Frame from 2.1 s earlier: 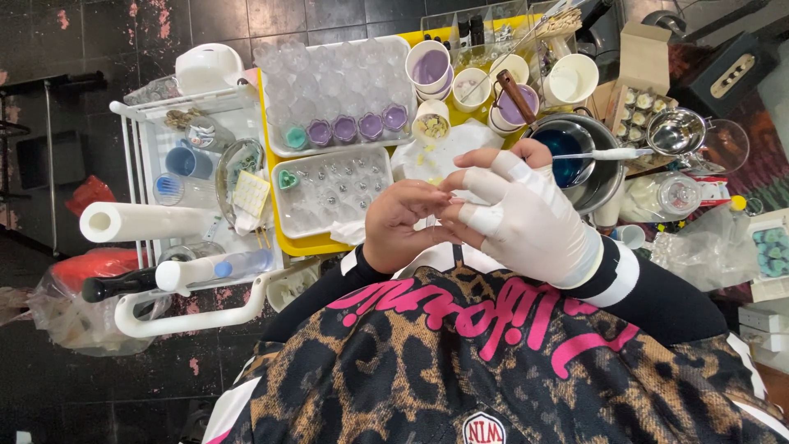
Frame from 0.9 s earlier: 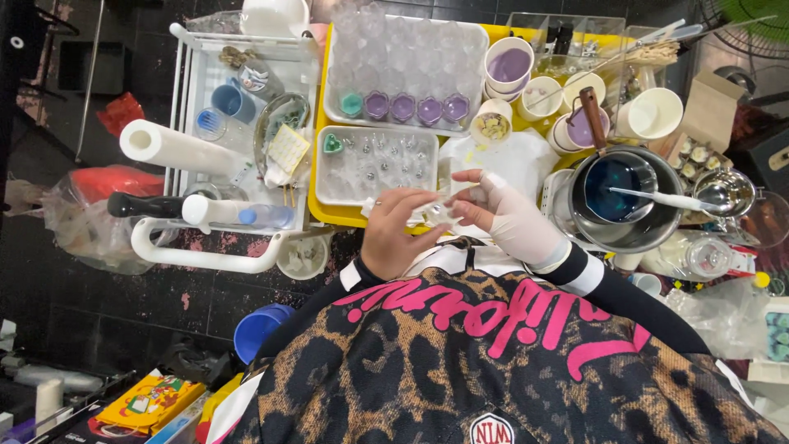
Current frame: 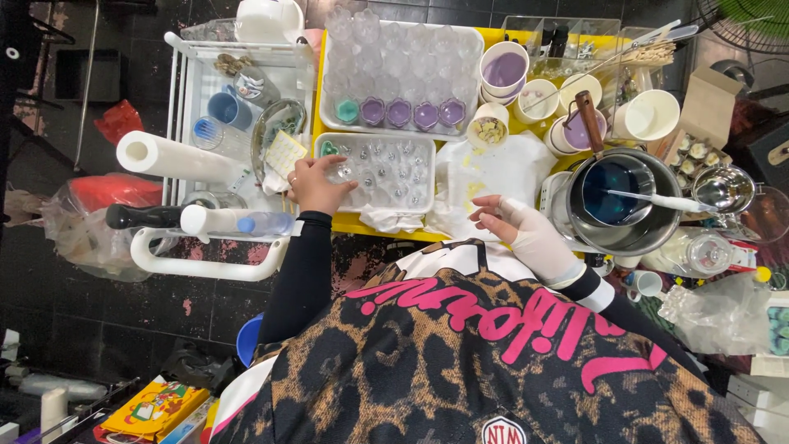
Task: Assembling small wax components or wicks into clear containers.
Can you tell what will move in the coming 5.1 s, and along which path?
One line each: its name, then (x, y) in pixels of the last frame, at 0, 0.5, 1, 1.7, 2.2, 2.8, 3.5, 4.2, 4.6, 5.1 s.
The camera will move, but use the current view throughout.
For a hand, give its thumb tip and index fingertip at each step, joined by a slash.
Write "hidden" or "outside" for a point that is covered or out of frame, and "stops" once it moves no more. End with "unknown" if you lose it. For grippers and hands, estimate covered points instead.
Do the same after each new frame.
left hand: (357, 187)/(343, 163) (359, 185)/(342, 156) (340, 176)/(320, 162) (325, 169)/(321, 168) (371, 158)/(373, 149) (491, 205)/(495, 196) (481, 147)/(482, 139) (466, 129)/(466, 123) (465, 135)/(462, 128) (461, 128)/(457, 124)
right hand: (484, 219)/(472, 204) (482, 220)/(470, 207) (481, 221)/(469, 209) (487, 221)/(475, 208) (539, 209)/(524, 188) (579, 225)/(563, 205) (547, 221)/(532, 222) (544, 223)/(531, 223) (539, 222)/(525, 222) (535, 222)/(521, 221)

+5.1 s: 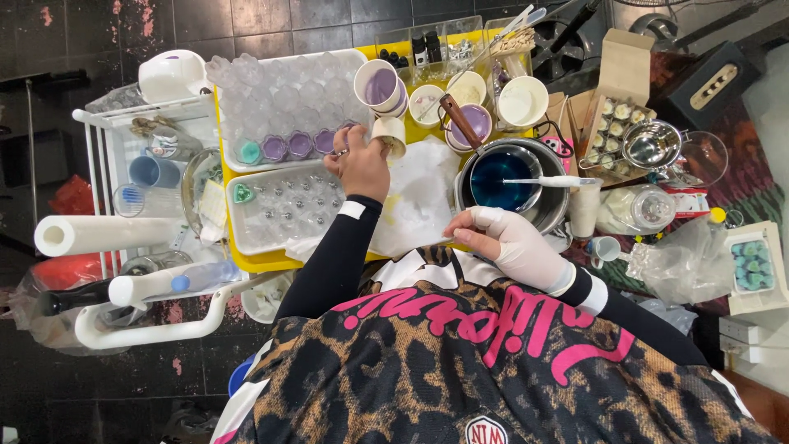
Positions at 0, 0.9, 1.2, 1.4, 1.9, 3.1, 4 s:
short wick with metal tab: hidden (437, 212) (443, 217) (443, 227) (447, 228) (474, 212) (494, 232)
left hand: (387, 152)/(382, 148) (430, 211)/(425, 206) (439, 214)/(439, 211) (449, 232)/(450, 228) (449, 229)/(445, 226) (416, 207)/(410, 208) (441, 220)/(447, 190)
right hand: (459, 235)/(448, 235) (442, 221)/(447, 207) (455, 222)/(459, 207) (458, 232)/(457, 220) (454, 241)/(452, 230) (476, 221)/(480, 209) (501, 232)/(500, 234)

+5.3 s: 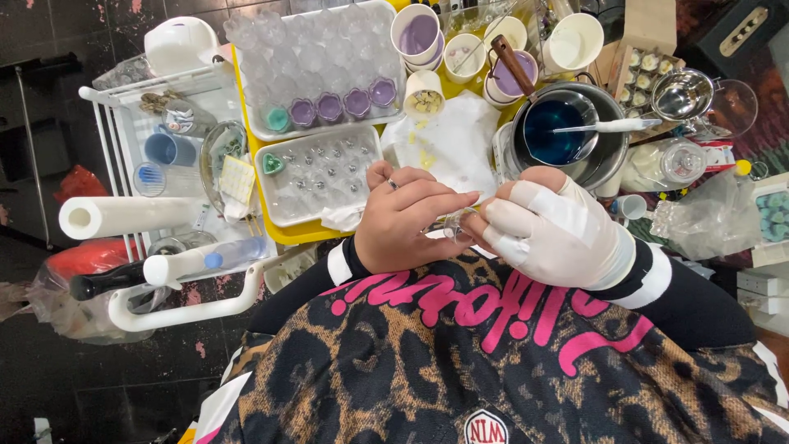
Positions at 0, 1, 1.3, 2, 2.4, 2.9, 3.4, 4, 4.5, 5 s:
small clear candle container: (444, 227) (443, 228) (452, 218) (447, 212) (448, 208) (440, 205) (439, 199) (374, 200) (391, 190) (411, 188)
short wick with metal tab: (454, 222) (452, 225) (454, 221) (449, 215) (448, 212) (440, 207) (439, 200) (374, 201) hidden hidden
left hand: (469, 236)/(471, 199) (479, 234)/(473, 201) (478, 227)/(463, 196) (475, 226)/(461, 191) (467, 222)/(457, 187) (461, 220)/(449, 184) (460, 212)/(446, 177) (396, 204)/(377, 169) (406, 198)/(390, 157) (422, 193)/(417, 154)
right hand: (490, 238)/(469, 214) (489, 238)/(475, 221) (478, 225)/(478, 212) (470, 218)/(470, 204) (465, 225)/(465, 194) (457, 212)/(458, 197) (457, 208)/(456, 191) (438, 172)/(439, 169) (437, 185)/(440, 183) outside

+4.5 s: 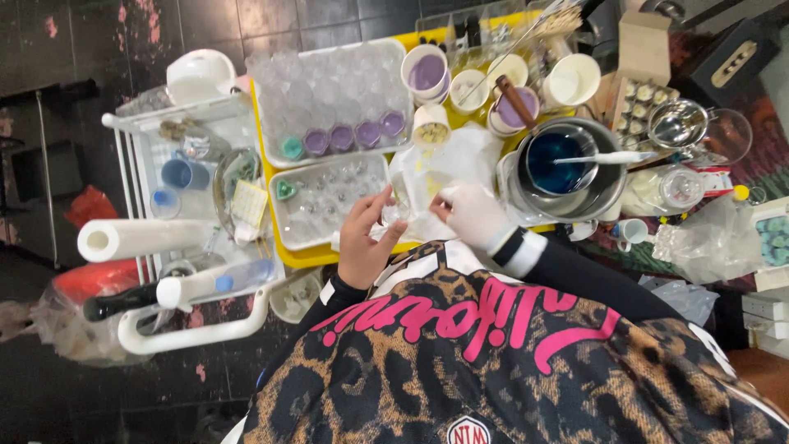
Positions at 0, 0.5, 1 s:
small clear candle container: (390, 217) (408, 215) (390, 231)
left hand: (404, 224)/(388, 185) (419, 220)/(414, 183) (400, 235)/(387, 204)
right hand: (434, 211)/(437, 208) (539, 29)/(547, 22) (510, 21)/(511, 15)

